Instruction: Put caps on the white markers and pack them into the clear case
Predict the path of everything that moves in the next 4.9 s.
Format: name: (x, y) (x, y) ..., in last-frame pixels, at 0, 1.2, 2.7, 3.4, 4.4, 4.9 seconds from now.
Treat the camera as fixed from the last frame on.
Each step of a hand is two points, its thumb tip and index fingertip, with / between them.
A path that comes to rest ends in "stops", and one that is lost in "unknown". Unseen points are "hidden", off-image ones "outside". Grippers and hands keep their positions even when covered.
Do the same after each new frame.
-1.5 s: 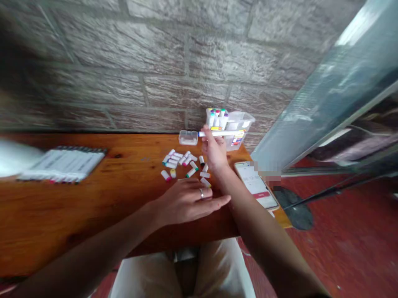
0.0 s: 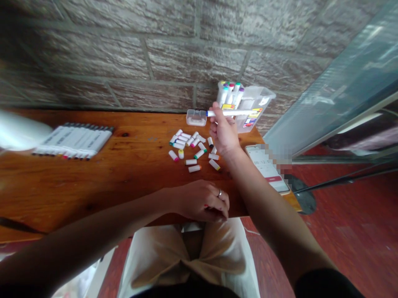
white marker with blue end: (232, 113) (173, 124) (178, 127) (148, 113) (151, 111) (151, 114)
left hand: (225, 222)/(226, 226) (173, 114)/(182, 125) (180, 121)/(183, 137) (150, 97)/(160, 113) (154, 100)/(163, 116) (154, 100)/(163, 117)
right hand: (215, 102)/(208, 108) (166, 144)/(173, 152) (181, 123)/(180, 141) (183, 142)/(179, 143) (189, 145)/(184, 138) (187, 137)/(183, 138)

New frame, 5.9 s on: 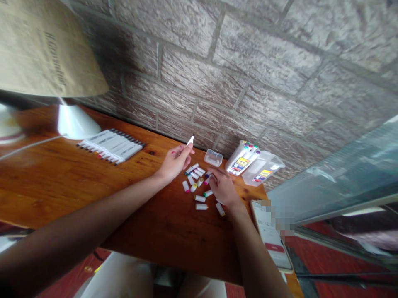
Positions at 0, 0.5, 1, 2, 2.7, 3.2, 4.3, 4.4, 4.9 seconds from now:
white marker with blue end: (188, 149) (187, 148) (186, 146) (187, 147) (188, 148) (188, 149) (189, 149) (188, 151) (193, 160)
left hand: (194, 143)/(194, 153) (194, 143)/(193, 153) (194, 142)/(192, 152) (194, 143)/(193, 154) (195, 144)/(194, 154) (196, 145)/(194, 155) (196, 146)/(194, 156) (197, 149)/(195, 157) (202, 156)/(200, 162)
right hand: (212, 177)/(204, 170) (227, 172)/(223, 167) (222, 179)/(219, 175) (216, 183)/(211, 179) (211, 174)/(202, 165) (206, 174)/(196, 163) (215, 177)/(206, 170) (215, 178)/(205, 173) (215, 181)/(205, 175)

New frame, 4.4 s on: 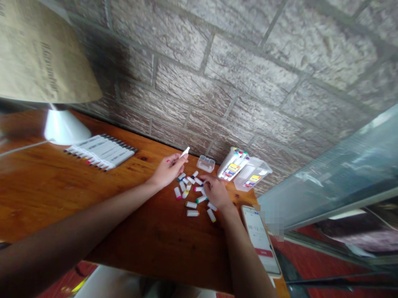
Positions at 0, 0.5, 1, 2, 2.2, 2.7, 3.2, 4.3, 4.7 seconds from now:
white marker with blue end: (181, 157) (185, 166) (185, 167) (189, 172) (192, 171) (195, 171) stops
white cap with blue tip: (201, 182) (204, 183) (213, 168) (219, 167) (220, 166) (217, 168) (210, 170) (217, 170) (212, 173)
left hand: (190, 156)/(188, 163) (195, 163)/(192, 168) (191, 158)/(195, 167) (198, 171)/(196, 173) (198, 174)/(197, 174) (198, 177)/(199, 173) stops
right hand: (208, 184)/(198, 179) (208, 186)/(198, 181) (211, 171)/(215, 166) (223, 166)/(225, 164) (224, 166)/(227, 162) (222, 167)/(223, 162) (212, 171)/(213, 165) (209, 170)/(208, 167) (216, 167)/(213, 168)

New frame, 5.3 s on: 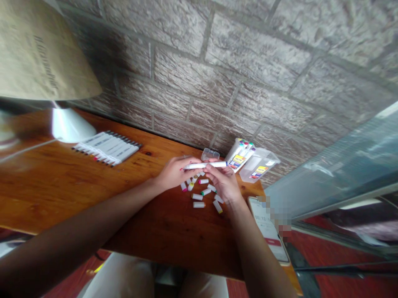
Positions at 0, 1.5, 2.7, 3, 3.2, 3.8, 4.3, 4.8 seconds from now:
white marker with blue end: (204, 166) (223, 173) (218, 166) (216, 164) (217, 166) (225, 165) (226, 172) (225, 168)
white cap with blue tip: (223, 164) (243, 166) (237, 160) (236, 162) (234, 163) (243, 160) (240, 161) (244, 163)
left hand: (202, 171)/(204, 167) (207, 184)/(207, 179) (205, 175)/(207, 170) (204, 172)/(207, 165) (206, 174)/(208, 168) (203, 158)/(202, 170) (198, 157)/(181, 183) (208, 166)/(204, 178)
right hand: (208, 166)/(210, 159) (257, 159)/(237, 164) (229, 155)/(216, 163) (221, 156)/(217, 170) (220, 158)/(215, 167) (230, 155)/(221, 163) (229, 158)/(227, 169) (230, 157)/(223, 167)

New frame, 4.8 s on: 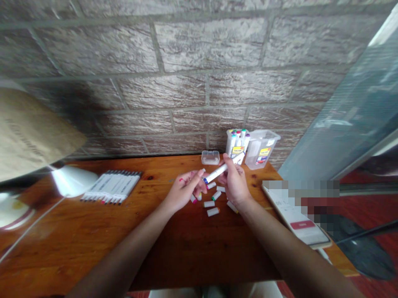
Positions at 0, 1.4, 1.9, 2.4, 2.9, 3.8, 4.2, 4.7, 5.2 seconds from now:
white marker with blue end: (223, 168) (210, 164) (195, 181) (238, 134) (260, 113) (241, 138) hidden hidden hidden
white cap with blue tip: (239, 156) (233, 165) (209, 199) (253, 116) (273, 98) hidden hidden hidden hidden
left hand: (204, 173)/(207, 185) (187, 161)/(189, 158) (179, 157)/(182, 156) (164, 155)/(178, 159) stops
right hand: (224, 155)/(221, 168) (224, 154)/(221, 164) (196, 189)/(189, 185) (233, 136)/(233, 129) (253, 111)/(257, 109) (244, 131)/(242, 132) (241, 133)/(236, 133) (245, 130)/(241, 130) (242, 131)/(241, 132)

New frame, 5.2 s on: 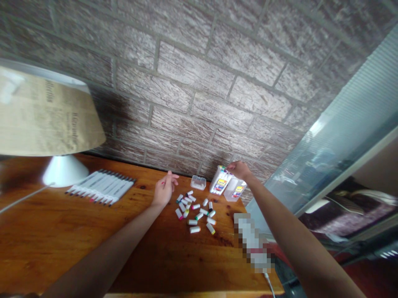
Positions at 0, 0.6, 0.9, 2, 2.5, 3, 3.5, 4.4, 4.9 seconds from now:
left hand: (171, 171)/(179, 178) (171, 171)/(178, 178) (171, 171)/(178, 177) (170, 171)/(178, 177) (170, 171)/(177, 177) (170, 171)/(177, 177) (173, 173)/(177, 179) (176, 178)/(178, 184) (180, 180)/(178, 190)
right hand: (228, 169)/(227, 170) (228, 172)/(225, 171) (229, 167)/(227, 166) (233, 160)/(230, 159) (228, 169)/(225, 169) (231, 164)/(228, 164) (204, 190)/(208, 205) (213, 189)/(211, 203) (207, 188)/(208, 202)

